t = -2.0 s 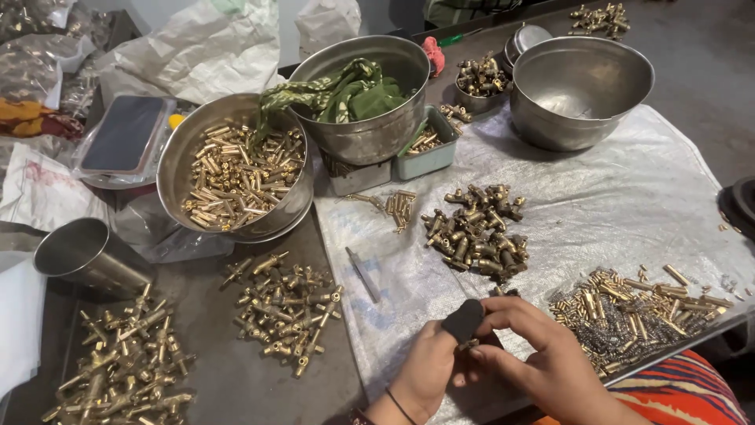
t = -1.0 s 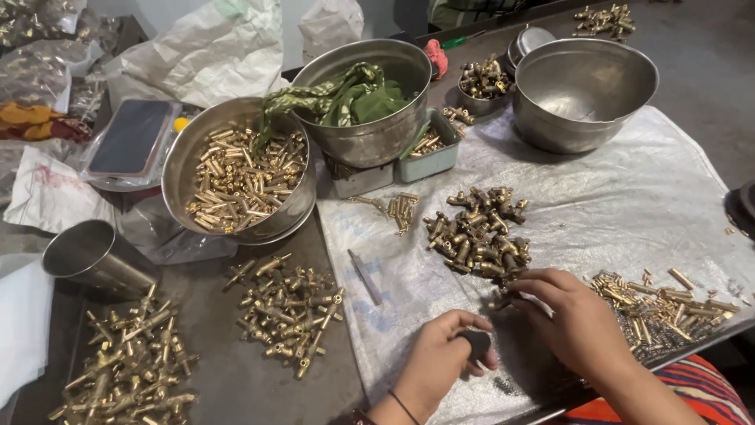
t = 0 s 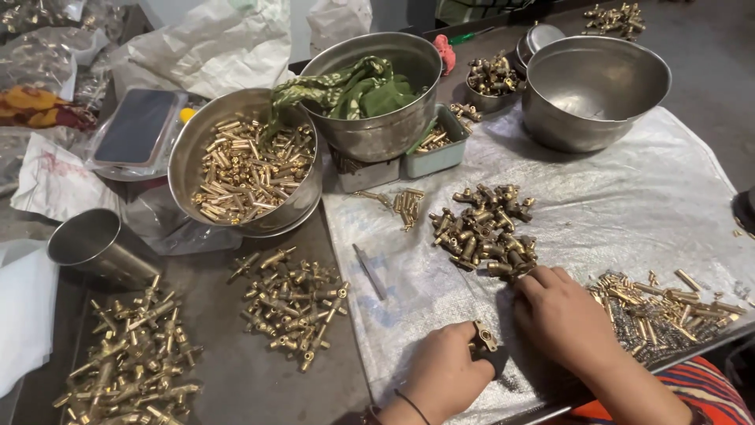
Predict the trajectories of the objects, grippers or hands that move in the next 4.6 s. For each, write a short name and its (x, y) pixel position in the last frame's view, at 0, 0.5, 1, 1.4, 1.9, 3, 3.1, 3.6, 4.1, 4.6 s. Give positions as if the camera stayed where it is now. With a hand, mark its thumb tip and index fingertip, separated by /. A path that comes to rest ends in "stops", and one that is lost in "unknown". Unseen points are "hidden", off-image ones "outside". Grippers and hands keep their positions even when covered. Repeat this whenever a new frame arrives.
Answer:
brass valve body: hidden hidden hidden hidden hidden (476, 375) (471, 371) (471, 366) (469, 365) (462, 363)
brass valve body: (485, 338) (491, 339) (484, 336) (487, 336) (479, 333) hidden hidden hidden hidden (471, 333)
left hand: (489, 363)/(480, 350) (492, 366)/(507, 351) (501, 358)/(505, 357) (487, 359)/(504, 339) (488, 356)/(502, 337) (493, 337)/(507, 358) (486, 335)/(500, 350) (485, 324)/(497, 347) (484, 327)/(495, 345) (461, 313)/(483, 342)
right hand: (518, 303)/(520, 287) (501, 339)/(504, 325) (669, 261)/(687, 252) (644, 282)/(650, 274) (516, 333)/(510, 321) (528, 322)/(522, 308) (574, 295)/(570, 284) (567, 315)/(565, 297) (560, 310)/(564, 297) (516, 331)/(514, 317)

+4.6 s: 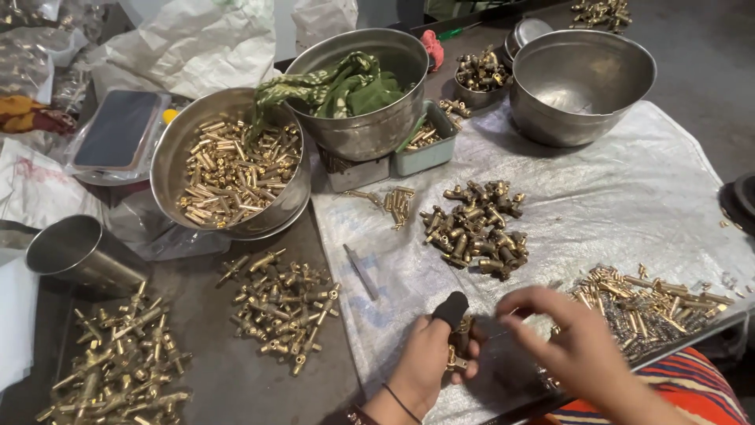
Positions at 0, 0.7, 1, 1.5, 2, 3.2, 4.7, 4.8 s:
brass valve body: (494, 269) (494, 269) (494, 269) (493, 266) (454, 325) (466, 322) stops
small brass pin: hidden hidden hidden hidden hidden hidden (633, 269) (598, 273)
left hand: (453, 309)/(475, 337) (462, 322)/(479, 324) (473, 318)/(489, 335) (472, 321)/(486, 332) (479, 330)/(474, 304) (473, 349)/(477, 323) (490, 338)/(490, 338) (489, 342)/(490, 334)
right hand: (507, 325)/(505, 311) (484, 343)/(486, 327) (491, 326)/(491, 313) (513, 269)/(519, 249) (501, 291)/(498, 275) (513, 311)/(500, 296) (634, 283)/(643, 270) (593, 282)/(603, 271)

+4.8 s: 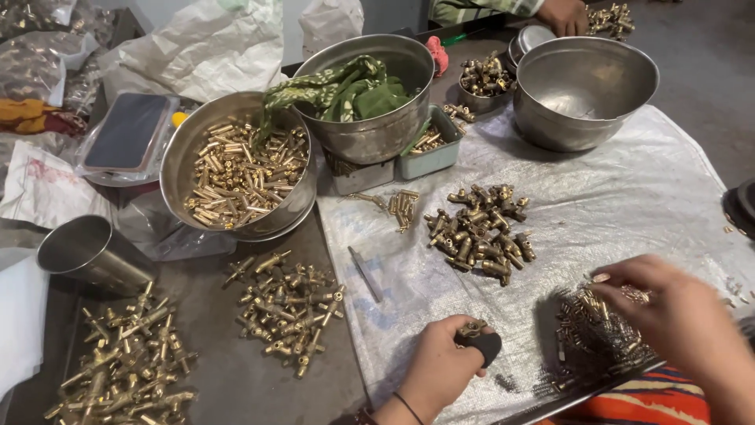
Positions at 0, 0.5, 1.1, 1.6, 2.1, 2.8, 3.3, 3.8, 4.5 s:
brass valve body: hidden hidden hidden hidden (474, 383) (470, 370) (465, 366) (463, 363) (457, 368)
brass valve body: (473, 328) (473, 329) (480, 340) (486, 342) hidden hidden hidden (469, 341) (467, 333)
small brass pin: (602, 277) (495, 330) hidden hidden hidden hidden hidden hidden hidden
left hand: (493, 345)/(493, 337) (486, 348)/(494, 335) (484, 358)/(499, 340) (491, 363)/(507, 349) (492, 332)/(510, 349) (482, 329)/(496, 342) (472, 322)/(485, 335) (469, 313)/(486, 330) (457, 304)/(474, 328)
right hand: (596, 287)/(607, 276) (512, 338)/(500, 315) (515, 331)/(500, 316) (509, 327)/(494, 314) (511, 346)/(497, 332) (662, 277)/(657, 265) (654, 278)/(661, 277) (646, 280)/(658, 282) (485, 337)/(487, 326)

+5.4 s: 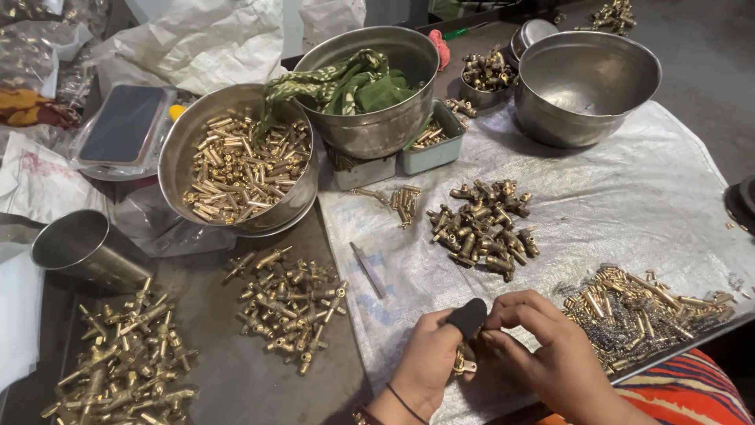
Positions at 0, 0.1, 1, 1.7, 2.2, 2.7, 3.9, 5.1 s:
brass valve body: hidden hidden (510, 263) (471, 298) (482, 323) (480, 326) (477, 336) (480, 327)
left hand: (471, 312)/(485, 327) (470, 318)/(489, 326) (478, 309)/(492, 300) (476, 316)/(486, 305) (500, 332)/(496, 321) (499, 344)/(503, 328) (490, 345)/(496, 327) (487, 347)/(494, 328)
right hand: (491, 339)/(496, 326) (491, 341)/(499, 328) (541, 258)/(534, 247) (560, 296)/(556, 275) (546, 280)/(554, 268) (532, 301)/(529, 293) (499, 337)/(497, 321) (522, 313)/(510, 303)

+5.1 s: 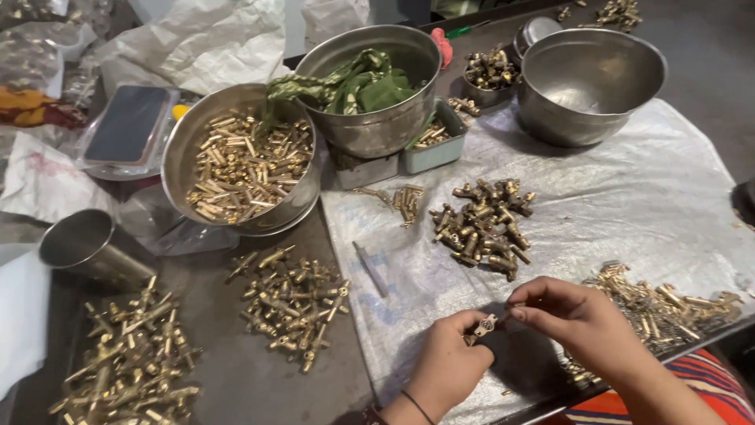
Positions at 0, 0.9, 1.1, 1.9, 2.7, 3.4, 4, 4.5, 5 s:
brass valve body: hidden (479, 386) (474, 377) (465, 373) (466, 380) (469, 373) (475, 360) (495, 376) (469, 356)
brass valve body: (481, 328) hidden hidden (473, 331) (474, 334) (479, 340) (489, 327) (516, 341) (482, 330)
left hand: (488, 348)/(496, 328) (501, 328)/(515, 345) (496, 327)/(509, 343) (466, 302)/(490, 330) (463, 306)/(479, 316) (477, 310)/(488, 325) (494, 284)/(514, 311) (511, 279)/(551, 297) (485, 303)/(497, 320)
right hand: (524, 314)/(512, 304) (518, 340)/(509, 318) (572, 295)/(561, 282) (616, 278)/(618, 269) (493, 340)/(494, 323) (504, 337)/(506, 325) (524, 298)/(505, 274) (527, 317)/(523, 328) (616, 252)/(611, 246)

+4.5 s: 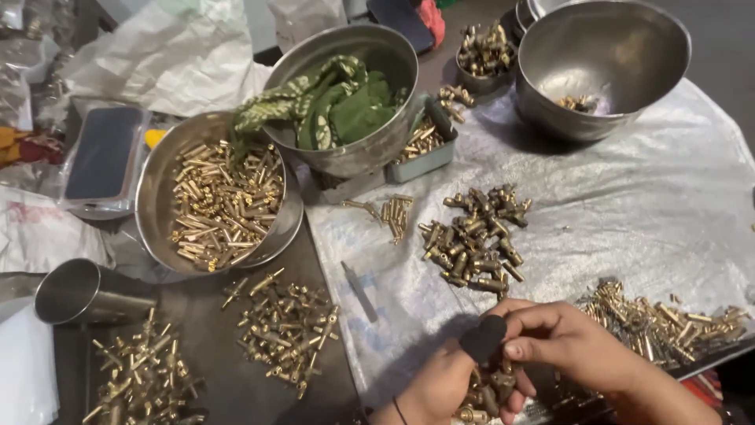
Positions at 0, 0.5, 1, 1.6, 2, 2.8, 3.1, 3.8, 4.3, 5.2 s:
brass valve body: (472, 413) (454, 376) (455, 386) (459, 385) (468, 390) hidden hidden hidden hidden hidden
brass valve body: (495, 375) (468, 349) (465, 358) (465, 340) (479, 345) hidden hidden hidden hidden hidden
brass valve body: (488, 284) (488, 284) (488, 284) (488, 284) (488, 284) (488, 284) (488, 284) (462, 307) (445, 321) (467, 321)
left hand: (491, 314)/(534, 327) (471, 323)/(484, 338) (466, 324)/(483, 343) (456, 304)/(482, 335) (466, 314)/(483, 330) (364, 307)/(368, 295) (314, 317)/(301, 276) (441, 328)/(455, 316) (453, 336)/(465, 333) (477, 342)/(484, 322)
right hand: (507, 351)/(504, 361) (612, 262)/(608, 253) (628, 290)/(623, 277) (542, 346)/(533, 324) (503, 357)/(500, 337) (504, 383)/(504, 365) (492, 383)/(491, 362) (504, 324)/(493, 299) (501, 355)/(497, 335) (500, 326)/(492, 317)

